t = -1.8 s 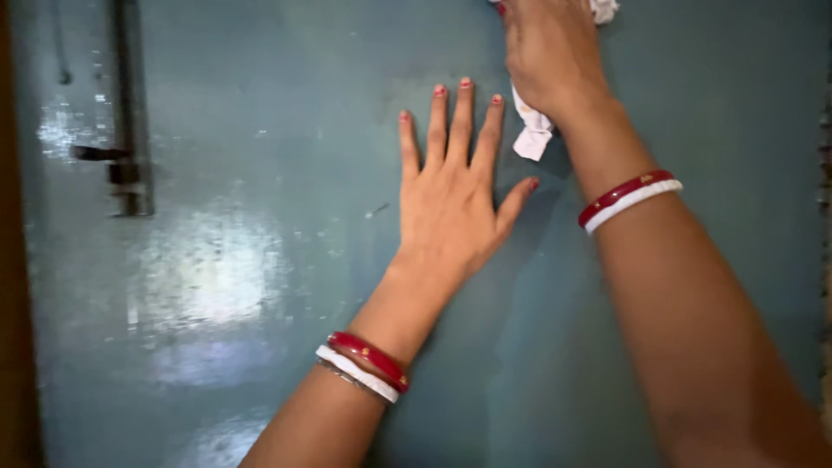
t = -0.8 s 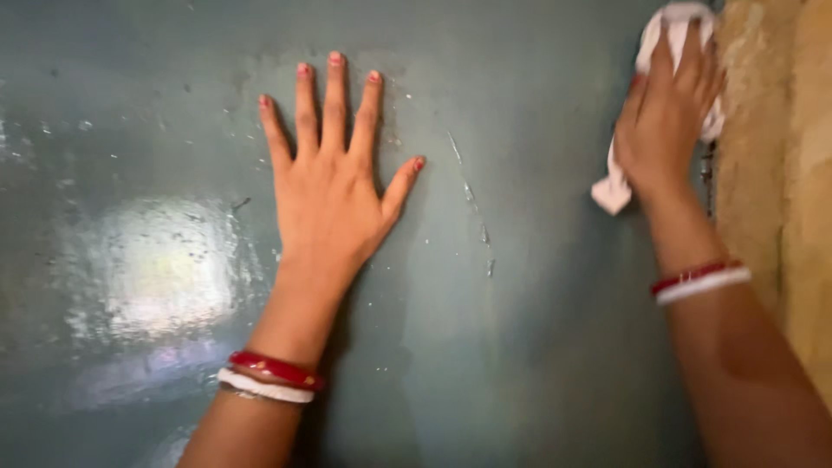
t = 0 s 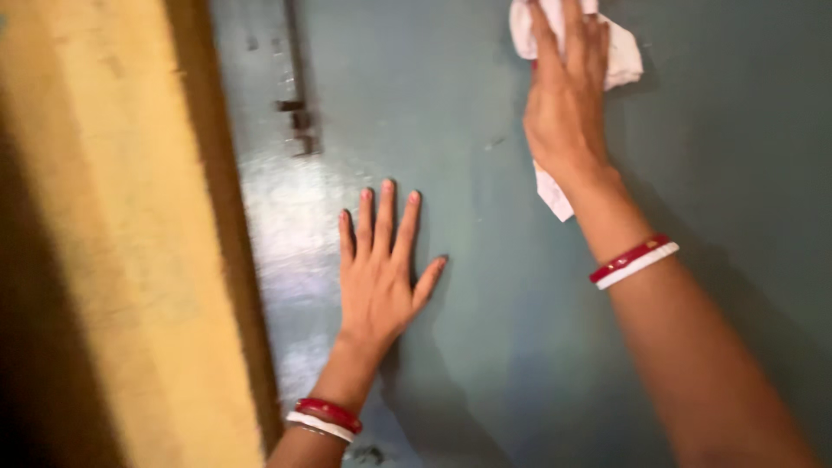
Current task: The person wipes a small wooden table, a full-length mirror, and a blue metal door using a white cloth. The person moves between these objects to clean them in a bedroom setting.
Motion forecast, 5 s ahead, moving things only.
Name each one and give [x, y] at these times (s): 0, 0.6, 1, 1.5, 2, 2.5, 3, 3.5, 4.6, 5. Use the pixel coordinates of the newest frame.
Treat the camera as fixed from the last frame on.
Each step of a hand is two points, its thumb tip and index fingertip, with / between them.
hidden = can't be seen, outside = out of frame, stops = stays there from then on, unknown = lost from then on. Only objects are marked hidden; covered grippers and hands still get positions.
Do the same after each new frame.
white cloth: [578, 58] [349, 192] [298, 284] [362, 421] [477, 345] [408, 269] [656, 180] outside outside [602, 423]
left hand: [443, 255]/[411, 192] [341, 348]/[310, 301] [265, 408]/[240, 363] [290, 416]/[279, 368] [243, 420]/[235, 371] [373, 402]/[368, 354] [542, 399]/[516, 344] [531, 393]/[500, 350] [532, 398]/[496, 361] [526, 401]/[495, 363]
right hand: [550, 68]/[534, 3] [339, 231]/[304, 190] [302, 328]/[267, 302] outside/[331, 463] [452, 387]/[434, 362] [397, 298]/[365, 266] [613, 183]/[628, 130] outside [796, 423]/[830, 395] [595, 461]/[569, 430]

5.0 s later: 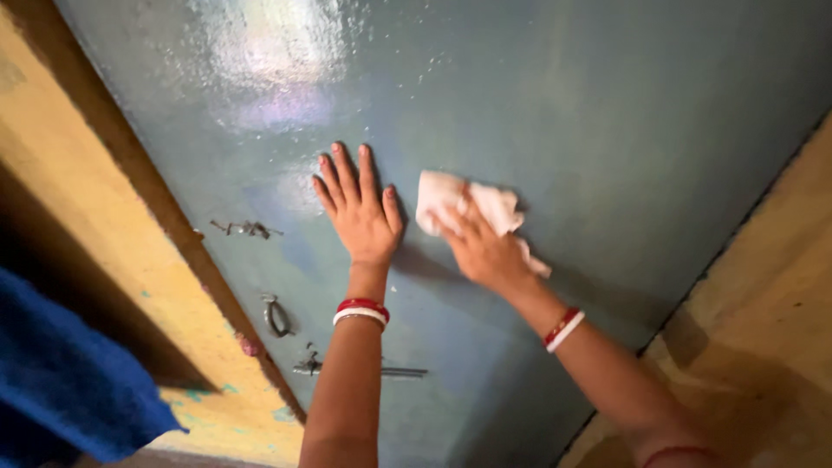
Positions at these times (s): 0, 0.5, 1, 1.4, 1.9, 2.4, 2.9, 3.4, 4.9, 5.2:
white cloth: [471, 211] [605, 149] [352, 124] [324, 251] [252, 289] [321, 318] [261, 276] [270, 340] [629, 270] [604, 326]
left hand: [389, 184]/[362, 147] [383, 188]/[362, 149] [354, 222]/[310, 191] [238, 344]/[187, 336] [210, 355]/[194, 339] [224, 349]/[228, 330] [205, 351]/[211, 334] [193, 358]/[200, 339] [387, 282]/[349, 260] [385, 283]/[349, 262]
right hand: [458, 240]/[438, 214] [558, 193]/[553, 154] [346, 164]/[314, 134] [323, 280]/[294, 261] [260, 312]/[230, 298] [316, 348]/[302, 330] [253, 298]/[249, 265] [277, 365]/[272, 348] [631, 255]/[670, 241] [630, 309]/[663, 299]

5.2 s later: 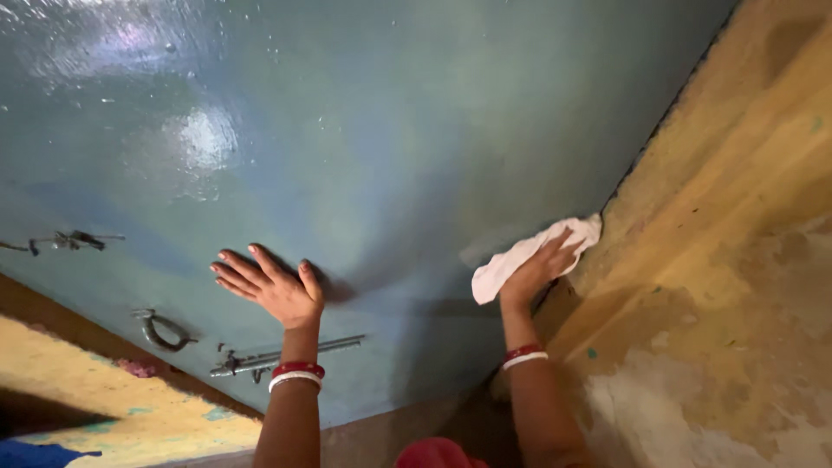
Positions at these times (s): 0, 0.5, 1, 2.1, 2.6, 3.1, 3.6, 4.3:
white cloth: [536, 254] [510, 170] [289, 184] outside [200, 415] hidden outside [221, 368]
left hand: [302, 260]/[249, 247] [315, 262]/[268, 241] [184, 329]/[156, 298] outside [190, 458]/[42, 423] [160, 467]/[58, 446] [188, 443]/[156, 429] [196, 448]/[86, 459]
right hand: [557, 233]/[586, 218] [490, 207]/[517, 173] [259, 187]/[287, 145] outside [193, 416]/[105, 397] unknown

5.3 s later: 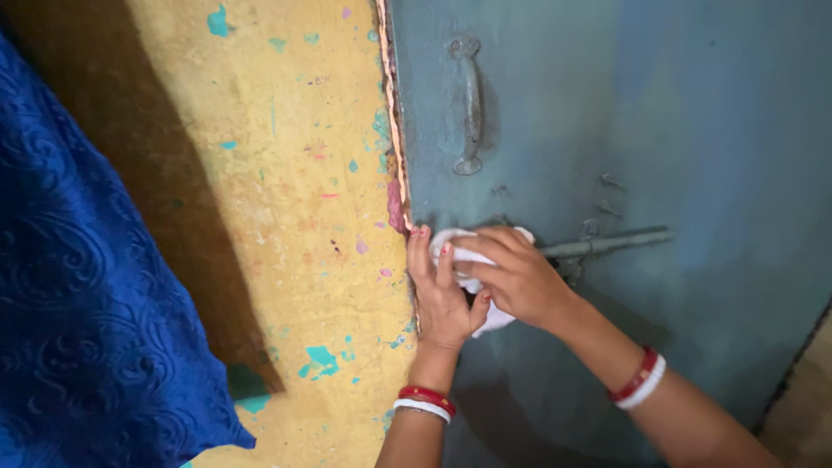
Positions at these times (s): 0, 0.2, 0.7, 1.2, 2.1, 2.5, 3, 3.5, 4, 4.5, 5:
white cloth: [478, 266] [568, 215] [617, 205] [753, 156] [772, 68] outside outside [723, 230] [740, 283] [556, 315] [585, 425]
slotted metal bolt hasp: [572, 270] [572, 270] [572, 270] [572, 270] [572, 270] [572, 270] [572, 270] [572, 270] [572, 270] [596, 295] [586, 300]
left hand: [493, 287]/[446, 242] [501, 282]/[462, 234] [550, 275]/[505, 225] [715, 270]/[719, 216] [712, 238]/[716, 199] [713, 237]/[715, 198] [710, 245]/[712, 203] [699, 288]/[730, 224] [617, 345]/[595, 301] [648, 329]/[636, 314] [614, 336]/[611, 328]
right hand: [486, 280]/[459, 264] [578, 221]/[573, 197] [644, 205]/[627, 191] [718, 165]/[729, 134] [817, 39]/outside outside outside [721, 237]/[732, 209] [782, 244]/[782, 237] [610, 326]/[632, 328] [576, 385]/[574, 361]

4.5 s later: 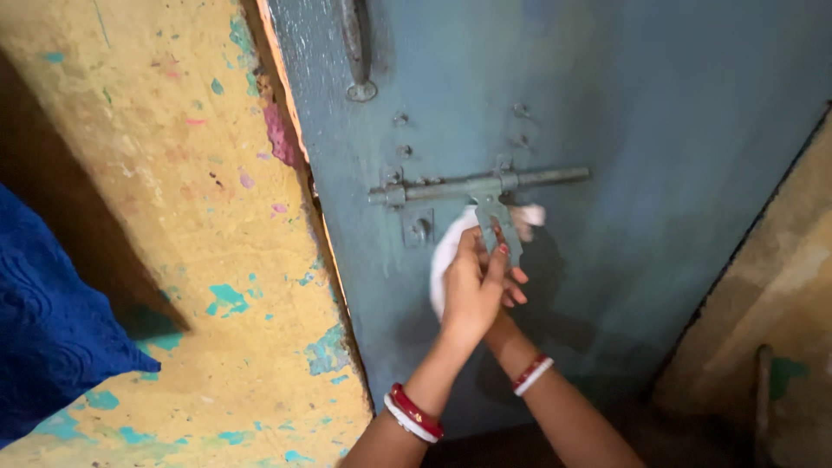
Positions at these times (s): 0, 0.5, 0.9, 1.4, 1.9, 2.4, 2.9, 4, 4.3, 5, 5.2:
white cloth: [458, 244] [470, 344] [526, 195] [519, 254] [444, 205] [373, 244] [355, 278] [265, 144] [326, 209] [549, 252] [560, 228]
slotted metal bolt hasp: [497, 225] [485, 230] stops
left hand: [503, 251]/[500, 237] [482, 259]/[484, 252] [477, 259]/[481, 257] [473, 262]/[476, 260] [459, 297]/[465, 258] [418, 319]/[419, 297] [370, 332]/[377, 314] [258, 334]/[246, 303] [281, 337]/[265, 311] [408, 331]/[411, 317] [491, 317]/[497, 299]
right hand: [507, 254]/[525, 256] [466, 309]/[466, 287] [522, 214]/[518, 190] [543, 263]/[526, 235] [442, 250]/[436, 230] [367, 280]/[354, 257] [383, 290]/[368, 251] [265, 191]/[234, 136] [304, 262]/[284, 231] [522, 267]/[540, 242] [519, 244]/[532, 215]

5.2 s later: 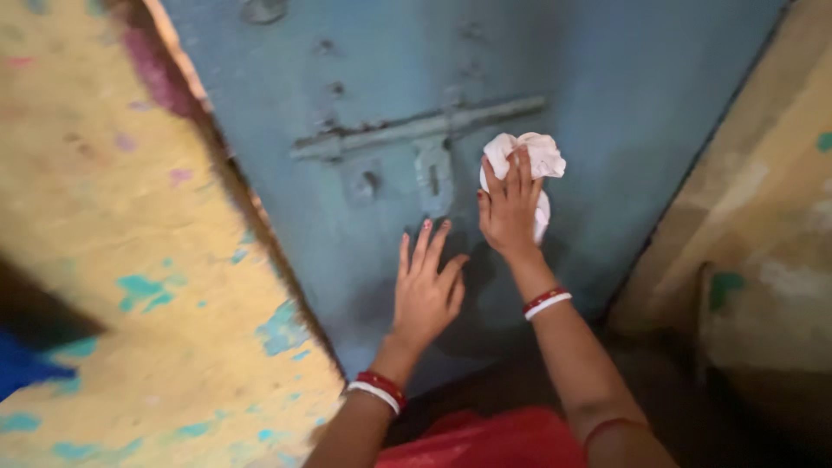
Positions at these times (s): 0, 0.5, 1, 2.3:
white cloth: [524, 166] [633, 185] [620, 217] [399, 336]
left hand: [457, 275]/[461, 253] [479, 221]/[489, 193] [473, 216]/[484, 193] [345, 324]/[353, 313]
right hand: [481, 189]/[493, 153] [654, 170]/[678, 167] [634, 202]/[650, 194] [374, 367]/[358, 358]

